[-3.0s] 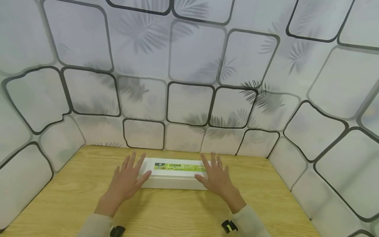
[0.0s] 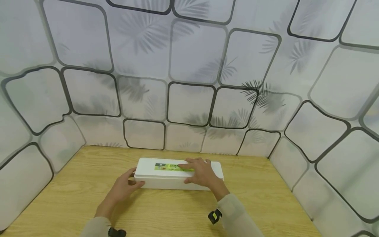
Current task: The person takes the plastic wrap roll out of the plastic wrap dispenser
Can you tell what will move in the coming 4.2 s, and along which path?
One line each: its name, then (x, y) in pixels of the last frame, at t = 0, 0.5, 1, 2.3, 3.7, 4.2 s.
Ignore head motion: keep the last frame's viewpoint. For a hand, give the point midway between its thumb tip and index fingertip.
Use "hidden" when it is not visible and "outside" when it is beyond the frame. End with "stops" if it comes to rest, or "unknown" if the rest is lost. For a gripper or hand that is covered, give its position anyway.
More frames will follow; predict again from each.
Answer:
white dispenser lid with green label: (179, 168) (179, 168) (179, 167) (183, 165) (194, 162) (200, 161)
right hand: (181, 173) (181, 174) (181, 173) (184, 170) (194, 168) (200, 167)

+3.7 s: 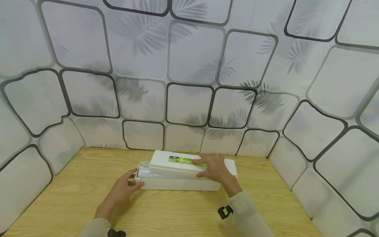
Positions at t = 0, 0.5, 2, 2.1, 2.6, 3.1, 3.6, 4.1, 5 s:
white dispenser lid with green label: (193, 163) (199, 162) (218, 161) (219, 162) (225, 163) (231, 163) (238, 162) (244, 163) (251, 168)
right hand: (193, 168) (199, 167) (217, 165) (219, 166) (224, 167) (229, 168) (236, 166) (241, 167) (249, 171)

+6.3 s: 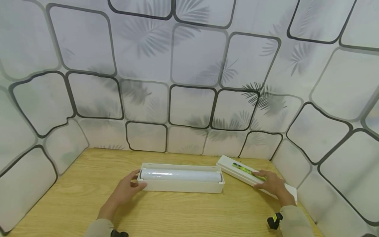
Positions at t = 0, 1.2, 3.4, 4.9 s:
right hand: (253, 179) (253, 180) (195, 172) (187, 175)

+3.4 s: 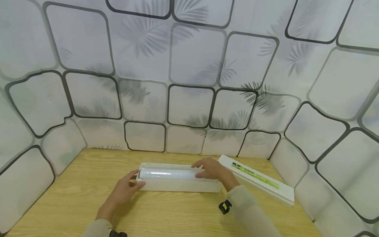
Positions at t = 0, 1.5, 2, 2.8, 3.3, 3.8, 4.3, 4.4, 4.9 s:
right hand: (193, 172) (186, 174) (185, 174) (184, 174) (183, 173) (185, 170) (186, 167) (186, 167) (190, 169)

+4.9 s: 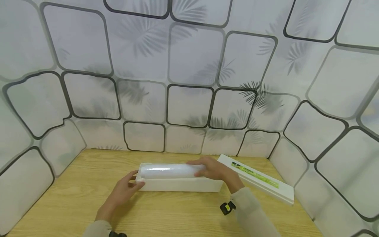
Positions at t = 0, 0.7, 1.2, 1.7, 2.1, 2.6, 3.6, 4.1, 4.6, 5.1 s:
plastic wrap roll: (181, 171) (188, 175) (197, 179) (203, 184) (208, 189) (215, 194) (222, 198) (224, 200) stops
right hand: (190, 168) (199, 173) (206, 177) (212, 181) (217, 186) (223, 191) (230, 196) (232, 197) stops

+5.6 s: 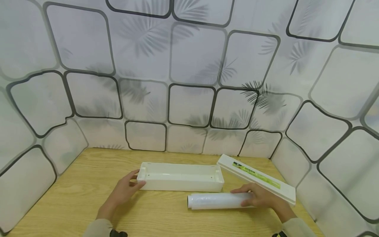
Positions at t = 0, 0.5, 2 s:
right hand: (235, 198) (235, 198) (227, 187)

